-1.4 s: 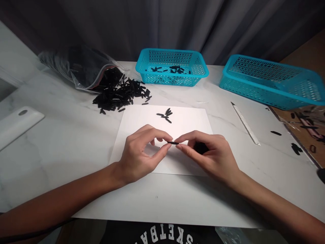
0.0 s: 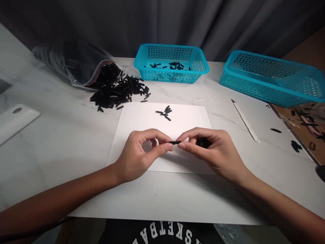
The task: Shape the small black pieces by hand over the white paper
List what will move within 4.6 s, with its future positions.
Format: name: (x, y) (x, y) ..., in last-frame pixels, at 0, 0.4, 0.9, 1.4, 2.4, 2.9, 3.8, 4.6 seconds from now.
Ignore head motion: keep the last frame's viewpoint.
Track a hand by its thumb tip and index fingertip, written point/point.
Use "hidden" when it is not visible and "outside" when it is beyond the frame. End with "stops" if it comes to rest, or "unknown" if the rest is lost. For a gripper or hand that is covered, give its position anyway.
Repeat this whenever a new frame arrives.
small black oblong piece: (175, 142) (176, 144) (175, 144) (172, 124) stops
handful of small black pieces: (203, 143) (203, 142) (202, 144) (201, 128) (187, 163) (190, 159) (200, 149) (197, 152)
left hand: (172, 145)/(174, 148) (171, 145)/(173, 150) (169, 145)/(171, 151) (165, 134)/(167, 129) (176, 159)/(180, 159) (172, 149)/(176, 148) (170, 135)/(169, 134) (171, 137)/(171, 147)
right hand: (178, 143)/(177, 142) (177, 145)/(177, 144) (178, 145)/(177, 146) (182, 124)/(180, 120) (173, 140)/(177, 157) (172, 140)/(172, 151) (188, 136)/(189, 142) (178, 136)/(181, 149)

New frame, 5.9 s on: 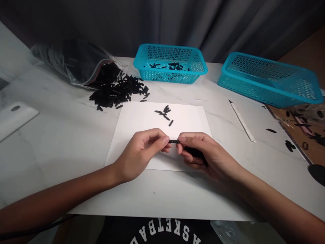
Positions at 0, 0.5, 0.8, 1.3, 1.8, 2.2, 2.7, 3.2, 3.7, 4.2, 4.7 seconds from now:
small black oblong piece: (173, 141) (173, 143) (173, 142) (172, 144) (177, 103) hidden hidden hidden hidden hidden hidden
handful of small black pieces: (196, 153) (194, 154) (194, 154) (192, 155) (199, 119) (179, 109) (188, 163) (187, 160) (191, 155) (197, 149) (203, 143)
left hand: (170, 137)/(171, 150) (169, 136)/(169, 155) (169, 136)/(169, 156) (170, 136)/(174, 155) (161, 124)/(166, 133) (159, 124)/(159, 117) (176, 162)/(183, 159) (183, 165)/(183, 161) (171, 143)/(170, 143) (173, 143)/(170, 139) (171, 141)/(171, 137)
right hand: (177, 137)/(181, 152) (177, 138)/(180, 154) (176, 137)/(179, 154) (174, 136)/(176, 155) (178, 100)/(178, 109) (169, 86)/(160, 98) (183, 126)/(174, 160) (175, 129)/(176, 154) (173, 138)/(178, 151) (177, 138)/(174, 145) (181, 135)/(178, 143)

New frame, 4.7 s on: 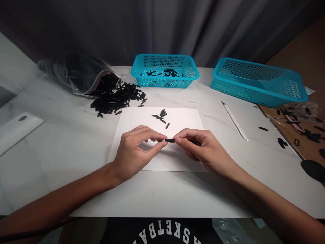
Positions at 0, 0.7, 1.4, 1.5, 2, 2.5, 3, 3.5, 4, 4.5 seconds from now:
small black oblong piece: (170, 140) (171, 141) (171, 141) (172, 142) (175, 146) (175, 149) (174, 150) (175, 157) stops
handful of small black pieces: (196, 143) (195, 143) (196, 143) (197, 143) (199, 143) (199, 144) (196, 146) (192, 149) stops
left hand: (166, 142)/(166, 139) (166, 143)/(167, 141) (167, 144)/(168, 141) (167, 144)/(168, 142) (169, 147)/(171, 146) (170, 150)/(173, 149) (171, 151)/(173, 150) (172, 156)/(173, 159) (174, 159)/(173, 160) (174, 162)/(170, 160)
right hand: (175, 137)/(173, 145) (174, 140)/(173, 144) (176, 141)/(174, 144) (177, 142)/(174, 145) (178, 147)/(178, 149) (179, 149)/(179, 150) (176, 151)/(175, 152) (177, 159)/(177, 156) (175, 155)/(175, 157) (174, 153)/(172, 158)

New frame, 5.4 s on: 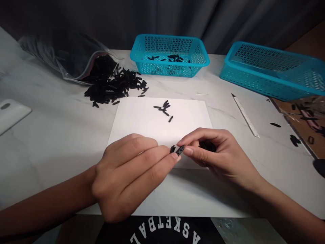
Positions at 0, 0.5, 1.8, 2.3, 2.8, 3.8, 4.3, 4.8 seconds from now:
small black oblong piece: (180, 150) (180, 154) (181, 146) (180, 148) (181, 146) (181, 146) (180, 146) (180, 139)
small black oblong piece: (173, 148) (172, 150) (173, 144) (172, 143) (174, 143) (172, 143) (172, 141) (172, 140)
left hand: (169, 165)/(173, 159) (166, 173)/(172, 161) (173, 149)/(173, 152) (172, 149)/(171, 151) (174, 148)/(171, 148) (172, 147)/(169, 148) (177, 148)/(172, 148) (175, 144)/(172, 142)
right hand: (180, 151)/(178, 148) (182, 153)/(181, 155) (186, 144)/(184, 150) (185, 146)/(184, 151) (187, 142)/(187, 151) (187, 142)/(184, 150) (184, 145)/(180, 150) (185, 138)/(184, 145)

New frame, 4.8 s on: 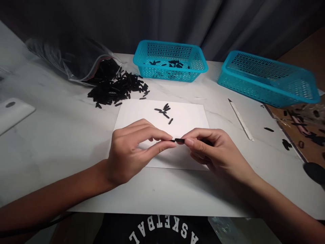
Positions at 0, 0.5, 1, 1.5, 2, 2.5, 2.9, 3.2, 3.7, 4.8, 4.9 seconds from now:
small black oblong piece: (173, 140) (167, 134) (173, 145) (176, 142) (178, 143) (179, 144) (179, 144) (179, 144) hidden hidden hidden
handful of small black pieces: (206, 142) (206, 145) (206, 148) (208, 147) (208, 147) (210, 146) (209, 146) (209, 146) hidden (182, 154) (180, 155)
left hand: (176, 144)/(172, 143) (171, 139)/(164, 134) (177, 150)/(169, 145) (175, 146)/(171, 144) (173, 143)/(172, 144) (174, 141)/(174, 149) (174, 141)/(174, 148) (174, 140)/(174, 148) (167, 134)/(173, 136) (173, 152)/(177, 153) (174, 154)/(177, 150)
right hand: (185, 139)/(183, 146) (195, 83)/(188, 90) (178, 145)/(178, 146) (180, 144)/(180, 145) (181, 142)/(181, 146) (186, 141)/(185, 149) (186, 142)/(185, 150) (186, 141)/(185, 151) outside (177, 122)/(162, 143) (178, 123)/(163, 144)

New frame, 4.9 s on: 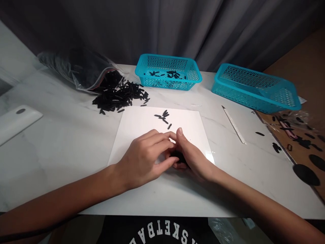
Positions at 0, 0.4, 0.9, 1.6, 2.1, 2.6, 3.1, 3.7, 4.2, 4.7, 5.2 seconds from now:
small black oblong piece: hidden hidden hidden (169, 140) (171, 139) (172, 140) (174, 143) (174, 144) (176, 149) (174, 146) (174, 145)
handful of small black pieces: (178, 157) (179, 161) (178, 159) (194, 144) (197, 142) (198, 150) (199, 160) (199, 161) hidden hidden hidden
left hand: (173, 156)/(176, 153) (172, 157)/(177, 161) (170, 150)/(170, 152) (169, 143)/(169, 139) (170, 142)/(169, 140) (171, 142)/(171, 139) (174, 147)/(175, 145) (174, 147)/(175, 146) (174, 150)/(179, 150) (174, 150)/(175, 149) (175, 149)/(175, 149)
right hand: (176, 128)/(163, 148) (174, 136)/(169, 156) (171, 137)/(169, 152) (172, 141)/(172, 139) (176, 138)/(173, 141) (178, 138)/(177, 145) (179, 141)/(177, 149) (178, 142)/(178, 149) (181, 146)/(180, 150) (180, 142)/(180, 150) (179, 142)/(177, 152)

